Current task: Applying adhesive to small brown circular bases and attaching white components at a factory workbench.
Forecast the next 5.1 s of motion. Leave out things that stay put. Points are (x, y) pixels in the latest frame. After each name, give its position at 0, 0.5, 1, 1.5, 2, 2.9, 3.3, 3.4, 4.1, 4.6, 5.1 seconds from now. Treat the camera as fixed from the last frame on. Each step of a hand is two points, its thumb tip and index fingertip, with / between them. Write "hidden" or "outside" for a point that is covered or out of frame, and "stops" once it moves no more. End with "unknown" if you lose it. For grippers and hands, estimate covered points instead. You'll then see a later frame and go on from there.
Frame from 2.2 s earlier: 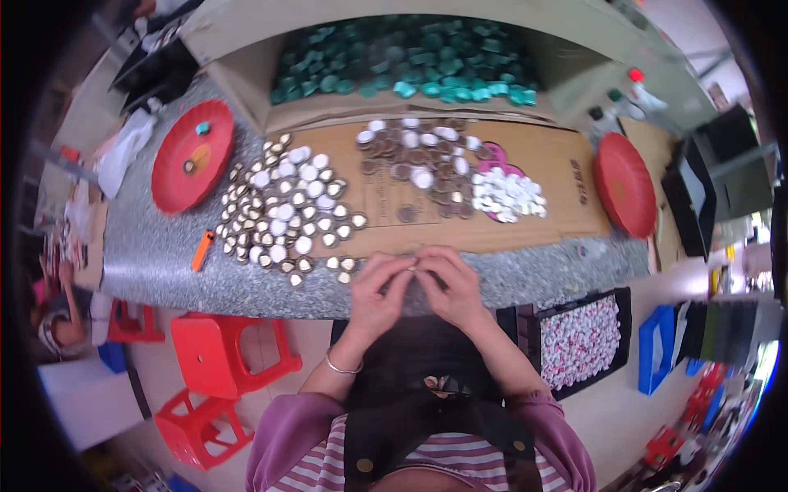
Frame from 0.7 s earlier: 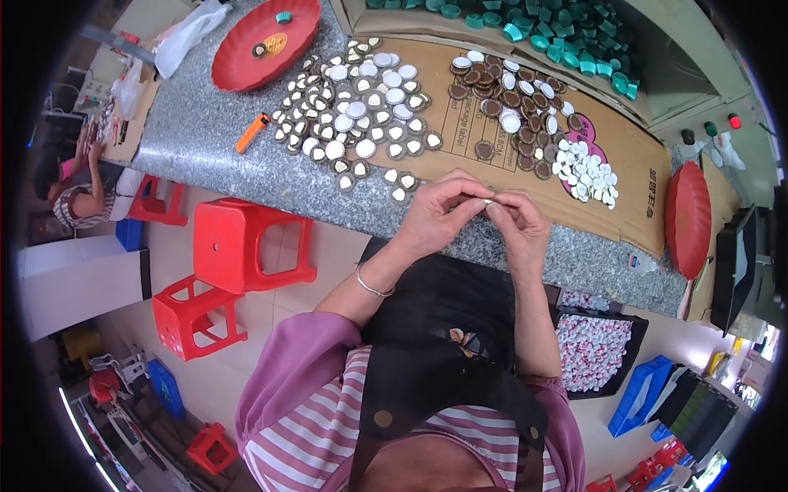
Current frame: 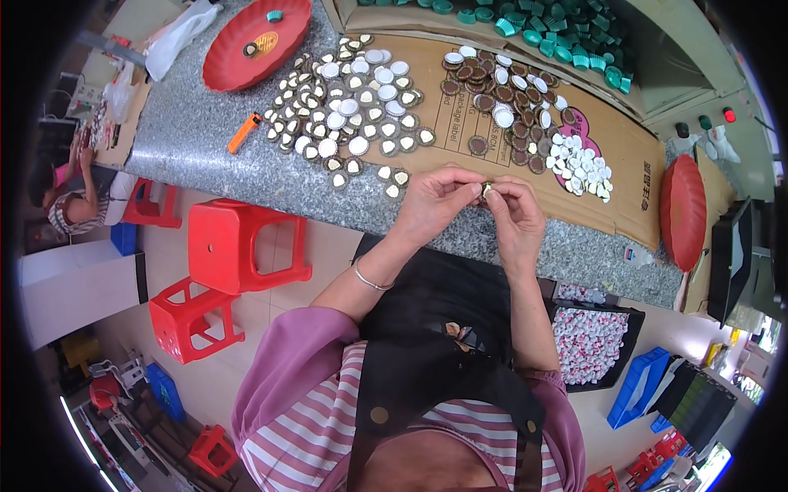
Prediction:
brown round base with gold insert: (486, 189) (488, 194) (486, 194) (488, 198) (495, 192) (496, 199) (495, 202) (495, 202) (508, 192) (501, 222) (495, 199)
left hand: (477, 189)/(485, 181) (477, 195)/(484, 180) (478, 194)/(484, 175) (483, 201)/(491, 186) (484, 192)/(487, 176) (485, 193)/(489, 188) (482, 194)/(489, 190) (485, 196)/(492, 192) (333, 71)/(329, 50) (489, 237)/(498, 218) (485, 205)/(490, 192)
right hand: (494, 195)/(495, 188) (491, 201)/(507, 184) (485, 202)/(492, 192) (489, 206)/(495, 197) (493, 199)/(500, 187) (490, 202)/(498, 194) (491, 205)/(496, 196) (492, 207)/(498, 197) (509, 195)/(512, 183) (510, 219)/(511, 210) (505, 206)/(501, 194)

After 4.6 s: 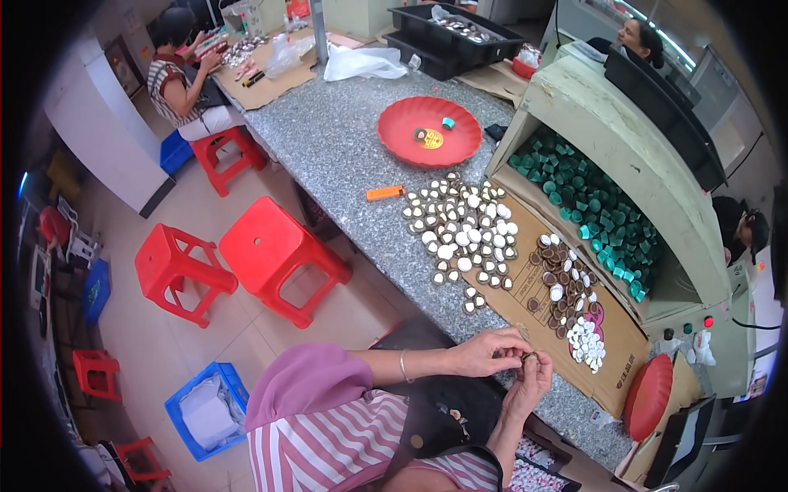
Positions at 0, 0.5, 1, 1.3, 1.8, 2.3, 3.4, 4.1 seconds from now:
brown round base with gold insert: (528, 357) (531, 341) (531, 342) (537, 339) (536, 342) (529, 339) (523, 326) (522, 330)
left hand: (518, 363)/(530, 353) (524, 342)/(532, 335) (525, 342)/(533, 336) (527, 340)/(539, 331) (524, 343)/(540, 337) (522, 341)/(533, 333) (523, 322)/(531, 311) (523, 324)/(531, 317)
right hand: (533, 358)/(535, 353) (534, 348)/(534, 340) (530, 348)/(532, 343) (538, 343)/(538, 338) (531, 345)/(535, 340) (529, 347)/(533, 338) (516, 342)/(517, 337) (516, 340)/(518, 334)

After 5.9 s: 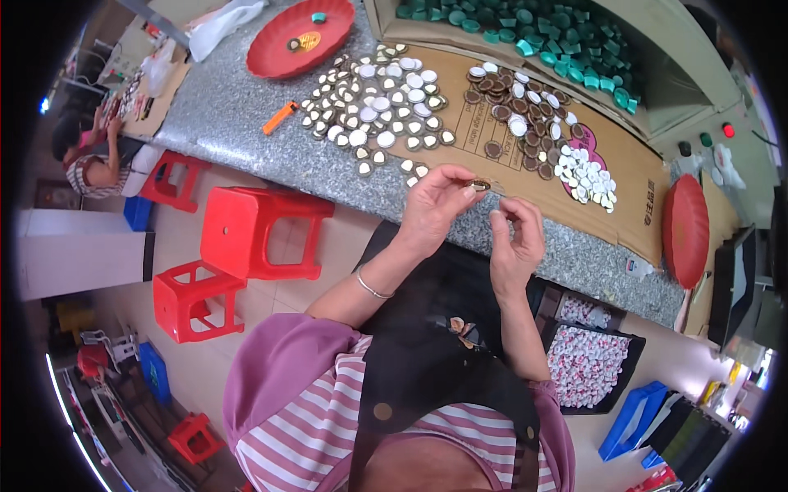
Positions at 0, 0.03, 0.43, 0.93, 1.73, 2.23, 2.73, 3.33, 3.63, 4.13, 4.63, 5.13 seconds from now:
brown round base with gold insert: (480, 186) (484, 188) (492, 195) (487, 186) (502, 184) (501, 184) (493, 182) hidden hidden hidden hidden hidden
left hand: (470, 190)/(471, 176) (473, 193)/(474, 179) (479, 196)/(485, 185) (476, 189)/(483, 175) (486, 187)/(493, 173) (487, 187)/(493, 174) (480, 184)/(486, 171) (425, 144)/(428, 132) (435, 152)/(434, 138) (447, 154)/(449, 145) (457, 165)/(458, 159) (434, 151)/(439, 149)
right hand: (497, 215)/(505, 205) (497, 216)/(506, 205) (495, 209)/(502, 196) (492, 199)/(497, 185) (510, 194)/(503, 187) (507, 194)/(504, 185) (500, 195)/(498, 184) (511, 226)/(514, 213) (508, 228)/(511, 215) (505, 226)/(508, 213) (504, 229)/(508, 216) (490, 217)/(490, 206)

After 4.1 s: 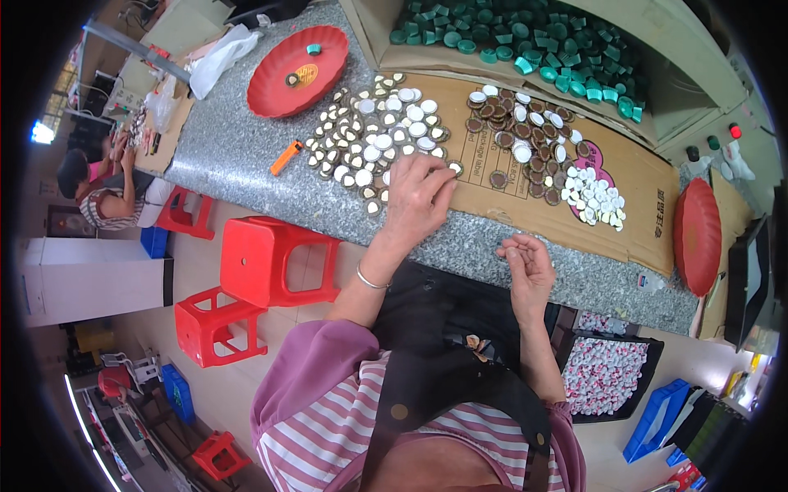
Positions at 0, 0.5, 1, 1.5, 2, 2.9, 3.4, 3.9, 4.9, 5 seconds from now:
small translucent glue bottle: (650, 282) (650, 282) (650, 282) (650, 282) (650, 282) (588, 270) (567, 268) (562, 265) (562, 252) (562, 252)
left hand: (450, 184)/(451, 176) (459, 195)/(460, 190) (436, 184)/(440, 181) (436, 185)/(441, 184) (426, 179)/(429, 178) (501, 189)/(500, 170) (502, 191)/(515, 178) (503, 196)/(519, 182) (528, 243)/(539, 239) (529, 245)/(540, 240)
right hand: (511, 251)/(514, 237) (511, 253)/(514, 240) (496, 243)/(496, 232) (495, 251)/(497, 238) (618, 312)/(644, 322) (579, 269)/(589, 254) (546, 260)/(560, 256) (543, 257)/(556, 253) (541, 245)/(551, 239) (541, 246)/(550, 242)

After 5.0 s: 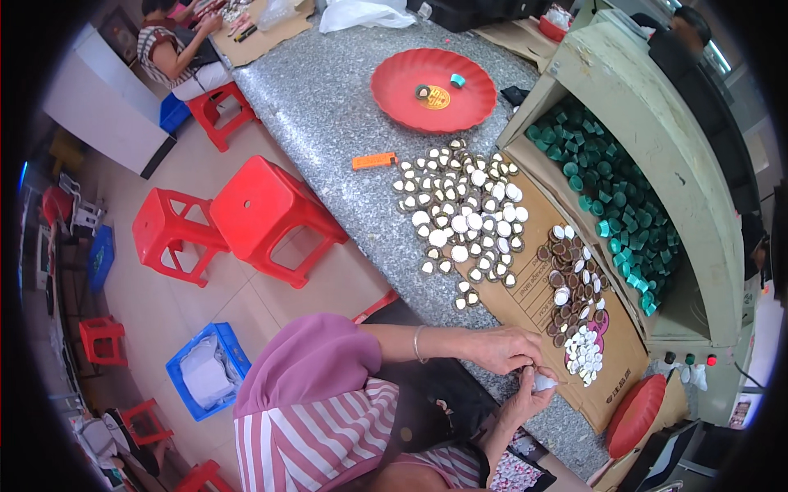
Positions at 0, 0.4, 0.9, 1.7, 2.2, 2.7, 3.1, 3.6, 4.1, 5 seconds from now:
small translucent glue bottle: (544, 383) (543, 389) (540, 390) (542, 379) (544, 382) (546, 380) (551, 375) (567, 373) (564, 381) (563, 404)
brown round base: hidden hidden (533, 370) (528, 361) (523, 371) (523, 365) (530, 355) hidden hidden (530, 340)
left hand: (526, 365)/(536, 366) (525, 371)/(540, 373) (528, 369)/(541, 369) (521, 363)/(536, 362) (513, 376)/(536, 370) (515, 372)/(539, 364) (521, 366)/(547, 358) (546, 361)/(567, 344) (541, 248)/(556, 228) (521, 344)/(540, 330)
right hand: (530, 369)/(538, 369) (531, 374)/(539, 374) (529, 377)/(539, 375) (531, 368)/(539, 366) (532, 374)/(540, 369) (533, 372)/(542, 366) (540, 365)/(549, 358) (557, 367)/(567, 354) (563, 384)/(578, 363) (553, 404)/(574, 402)

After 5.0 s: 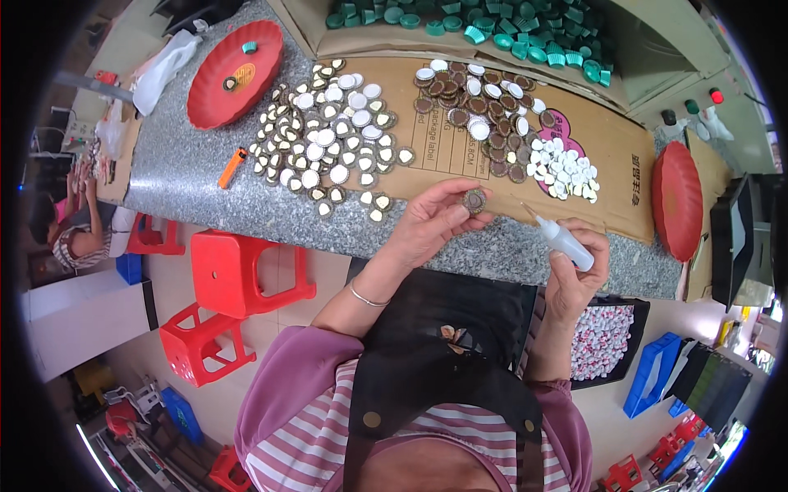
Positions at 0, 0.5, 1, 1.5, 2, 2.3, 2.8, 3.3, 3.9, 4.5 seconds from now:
small translucent glue bottle: (565, 244) (556, 246) (535, 249) (528, 251) (527, 250) (528, 249) (528, 247) (528, 246) (524, 251) (525, 255)
right hand: (550, 252)/(576, 234) (545, 257)/(563, 235) (522, 258)/(544, 237) (515, 258)/(534, 238) stops

